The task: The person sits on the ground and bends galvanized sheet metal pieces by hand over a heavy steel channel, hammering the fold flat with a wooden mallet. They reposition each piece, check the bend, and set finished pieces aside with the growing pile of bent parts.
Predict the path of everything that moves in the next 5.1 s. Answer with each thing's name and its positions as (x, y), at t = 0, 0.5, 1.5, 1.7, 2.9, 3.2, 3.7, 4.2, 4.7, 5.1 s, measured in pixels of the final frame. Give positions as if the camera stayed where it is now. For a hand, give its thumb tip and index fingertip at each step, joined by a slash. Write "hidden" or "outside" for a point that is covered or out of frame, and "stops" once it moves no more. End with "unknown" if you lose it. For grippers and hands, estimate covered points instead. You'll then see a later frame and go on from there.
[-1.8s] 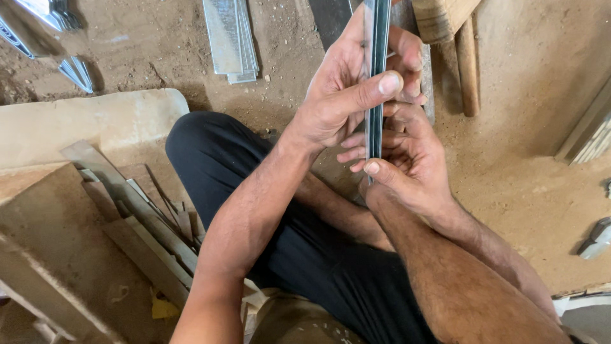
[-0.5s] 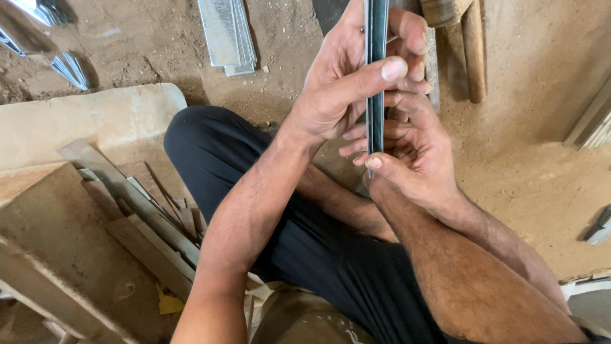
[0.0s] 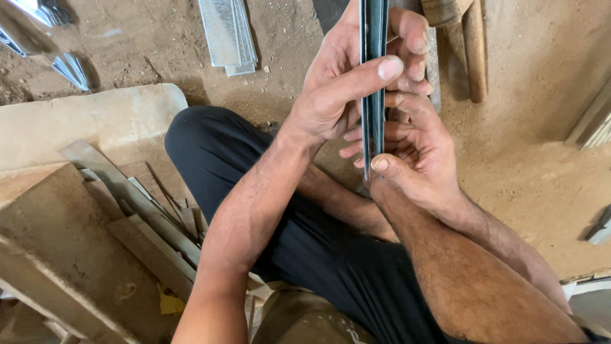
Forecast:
stack of round-ended galvanized metal strips: (373, 62) (373, 64) (363, 144) (369, 102) (349, 34) (343, 14) (331, 19) (276, 10) (312, 3) outside
left hand: (392, 66)/(401, 16) (389, 66)/(399, 13) (430, 152)/(459, 105) (416, 125)/(429, 83) (418, 43)/outside (363, 8)/outside (334, 8)/outside outside outside outside
right hand: (373, 160)/(379, 95) (375, 155)/(377, 101) (370, 120)/(369, 89) (364, 91)/(358, 73) (359, 91)/(348, 87) (345, 103)/(345, 83) (351, 113)/(361, 105) (523, 196)/(494, 163) unknown

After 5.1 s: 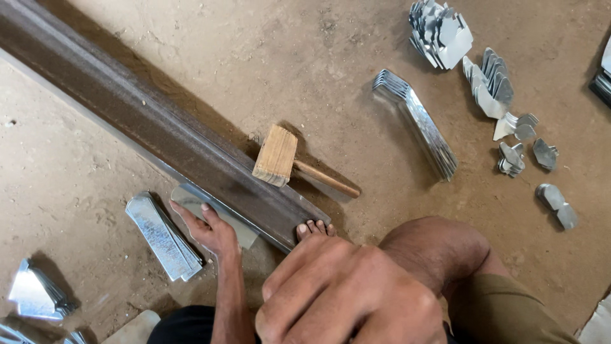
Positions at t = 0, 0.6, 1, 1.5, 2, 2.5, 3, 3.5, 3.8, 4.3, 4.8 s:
stack of round-ended galvanized metal strips: (216, 216) (210, 215) (208, 208) (222, 199) (224, 199) (223, 198) (220, 199) (214, 199) (217, 191) (223, 192) (222, 191)
wooden mallet: (284, 160) (284, 160) (284, 160) (284, 160) (284, 160) (284, 160) (284, 160) (298, 147) (337, 152) hidden hidden
left hand: (205, 207)/(168, 202) (202, 205)/(167, 202) (201, 200)/(164, 197) (214, 191)/(183, 184) (212, 191)/(183, 184) (249, 222)/(228, 204) (245, 225)/(221, 205) (240, 224)/(214, 205) (249, 217)/(225, 198) stops
right hand: outside (294, 241)/(315, 236) (293, 209)/(301, 218) (266, 220)/(265, 214) (267, 216)/(269, 215) (265, 216)/(268, 214) (278, 204)/(277, 198) (339, 177)/(345, 169) (355, 208)/(353, 212) (427, 207)/(415, 206) (443, 199)/(431, 197)

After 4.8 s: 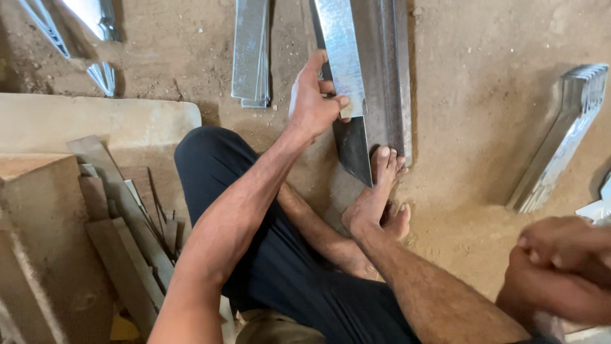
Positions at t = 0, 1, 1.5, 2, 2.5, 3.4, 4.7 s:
stack of round-ended galvanized metal strips: (341, 48) (353, 91) (350, 104) (352, 106) (352, 116) stops
wooden mallet: hidden (479, 139) (482, 130) (478, 139) (453, 80) hidden hidden
left hand: (345, 99)/(338, 57) (353, 134)/(345, 96) (354, 148)/(346, 114) (353, 146)/(336, 108) (345, 88)/(345, 85) (349, 87)/(347, 76) (350, 89)/(350, 78)
right hand: (577, 250)/(558, 236) (482, 202)/(499, 184) (504, 183)/(521, 165) (473, 201)/(485, 194) (444, 147)/(423, 158) outside/(577, 219) unknown

